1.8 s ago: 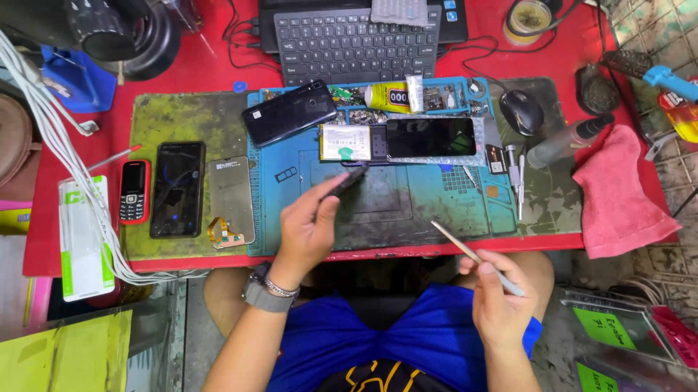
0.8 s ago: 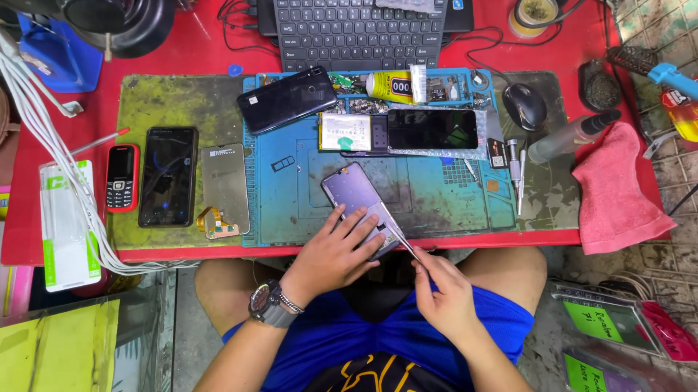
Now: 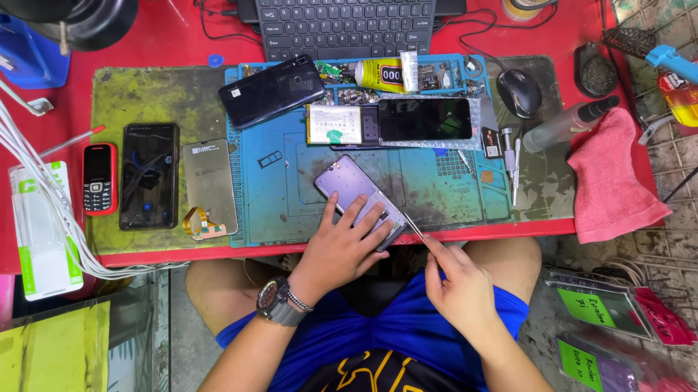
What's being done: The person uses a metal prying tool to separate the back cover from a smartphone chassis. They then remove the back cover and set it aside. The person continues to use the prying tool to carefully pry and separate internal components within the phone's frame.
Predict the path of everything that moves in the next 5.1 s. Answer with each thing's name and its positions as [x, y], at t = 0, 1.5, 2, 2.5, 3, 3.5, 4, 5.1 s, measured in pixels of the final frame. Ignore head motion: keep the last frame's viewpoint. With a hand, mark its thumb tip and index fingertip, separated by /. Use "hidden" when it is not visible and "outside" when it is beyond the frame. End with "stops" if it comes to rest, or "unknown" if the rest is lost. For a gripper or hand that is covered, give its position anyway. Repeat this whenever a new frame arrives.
thin metal prying tool: [422, 237] [417, 229] [412, 224] [404, 215] [406, 216] [393, 205] [380, 191] hidden
right hand: [433, 258]/[425, 235] [433, 249]/[420, 237] [426, 241]/[415, 230] [417, 234]/[408, 222] [421, 240]/[413, 226] [406, 226]/[398, 211] [389, 209]/[383, 194] [388, 204]/[380, 190]

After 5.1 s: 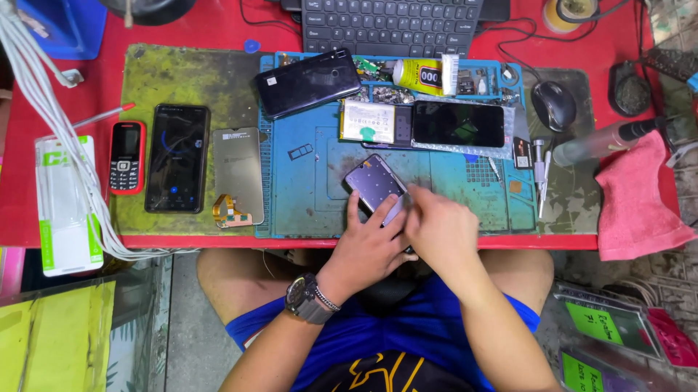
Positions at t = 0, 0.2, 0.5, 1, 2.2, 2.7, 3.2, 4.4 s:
smartphone chassis with silver and black interior: [382, 199] [382, 197] [381, 197] [378, 196] [391, 245] [382, 252] [382, 252] [385, 211]
thin metal prying tool: hidden hidden hidden [394, 175] [406, 214] [409, 206] [436, 199] [425, 259]
left hand: [413, 256]/[412, 229] [411, 255]/[414, 227] [409, 255]/[414, 227] [406, 256]/[416, 229] [412, 311]/[415, 295] [375, 308]/[388, 294] [379, 308]/[384, 295] [399, 262]/[396, 255]
right hand: [417, 206]/[408, 191] [423, 212]/[413, 196] [419, 206]/[408, 191] [406, 197]/[398, 181] [421, 240]/[412, 218] [445, 222]/[415, 207] [445, 206]/[438, 205] [436, 258]/[428, 262]

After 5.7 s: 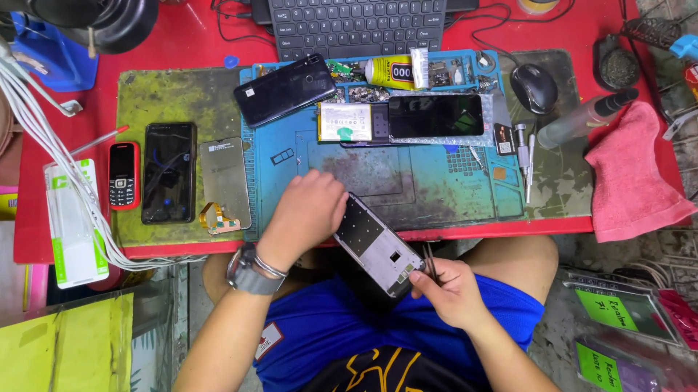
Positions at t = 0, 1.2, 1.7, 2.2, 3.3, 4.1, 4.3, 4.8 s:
smartphone chassis with silver and black interior: [374, 244] [398, 264] [302, 206] [311, 236] [317, 243] [317, 242] [317, 242] [338, 216]
thin metal prying tool: [430, 262] [452, 207] [405, 239] [389, 244] [373, 240] [368, 231] [365, 224] [401, 226]
left hand: [345, 199]/[332, 203] [362, 283]/[368, 266] [341, 227]/[331, 226] [345, 230]/[329, 218] [351, 234]/[328, 222] [349, 235]/[327, 220] [349, 235]/[327, 222] [367, 223]/[367, 224]
right hand: [412, 273]/[417, 294] [436, 222]/[438, 231] [410, 255]/[400, 232] [396, 257]/[386, 239] [384, 259]/[373, 242] [382, 255]/[370, 239] [379, 248]/[367, 234] [416, 249]/[404, 232]

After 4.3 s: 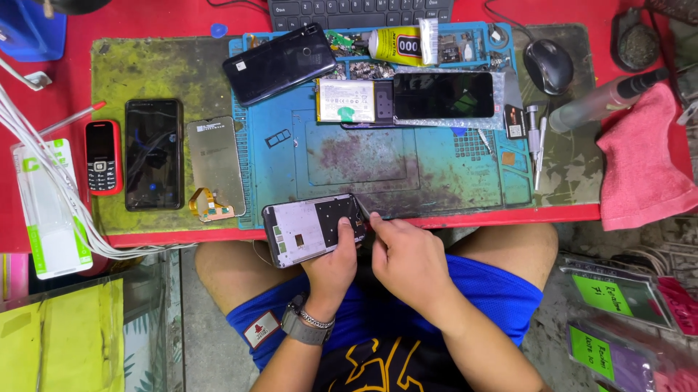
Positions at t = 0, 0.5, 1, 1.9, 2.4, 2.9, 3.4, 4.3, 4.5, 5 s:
smartphone chassis with silver and black interior: [314, 230] [337, 203] [342, 186] [351, 195] [358, 195] [376, 213] [359, 203] [359, 195] stops
thin metal prying tool: [365, 211] [403, 213] [406, 217] [403, 216] [408, 219] [401, 216] [400, 213] [424, 224] stops
left hand: [349, 222]/[325, 208] [369, 211]/[368, 211] [355, 200]/[346, 198] [366, 210]/[359, 223] [370, 212]/[367, 206] [389, 223]/[385, 225] [376, 217]/[380, 219] [370, 204]/[361, 212] [372, 224]/[332, 223] [389, 247]/[389, 211]
right hand: [380, 236]/[368, 221] [419, 237]/[407, 219] [422, 243]/[409, 225] [415, 247]/[408, 224] [416, 238]/[412, 218] [409, 245]/[406, 221] [413, 237]/[405, 219] [442, 249]/[428, 229] stops

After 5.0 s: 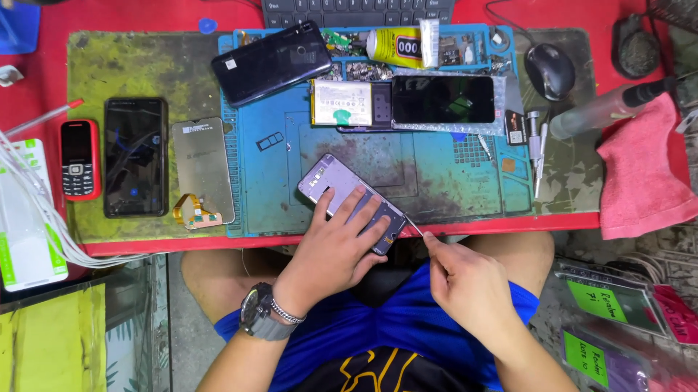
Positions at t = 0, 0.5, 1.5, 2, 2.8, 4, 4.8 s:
smartphone chassis with silver and black interior: [351, 204] [352, 201] [350, 198] [350, 199] [348, 204] [343, 203] [336, 195]
thin metal prying tool: [419, 231] [417, 229] [418, 227] [403, 216] [394, 207] hidden hidden
right hand: [438, 258]/[425, 237] [439, 257]/[422, 234] [440, 254]/[423, 232] [424, 248]/[411, 221] [416, 236]/[401, 214] [379, 198]/[370, 185] [369, 190]/[357, 176]

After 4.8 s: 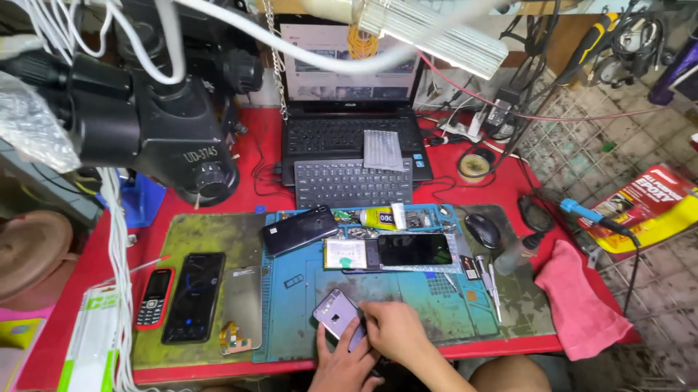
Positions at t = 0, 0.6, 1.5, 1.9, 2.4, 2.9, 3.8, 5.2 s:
smartphone chassis with silver and black interior: [345, 326] [349, 327] [367, 317] [367, 317] [367, 317] [374, 314] [364, 326] [383, 323]
thin metal prying tool: hidden [355, 298] [410, 366] outside [425, 371] [411, 359] [410, 334] [409, 331]
left hand: [380, 383]/[385, 341] [375, 380]/[384, 342] [381, 353]/[380, 334] outside [375, 385]/outside [378, 331]/[372, 339] [355, 357]/[323, 320] [395, 364]/[364, 317]
right hand: [370, 318]/[361, 308] [370, 309]/[358, 299] [415, 375]/[405, 358] outside [432, 384]/[425, 364] [427, 390]/[416, 365] [422, 355]/[415, 337] [426, 359]/[415, 337]

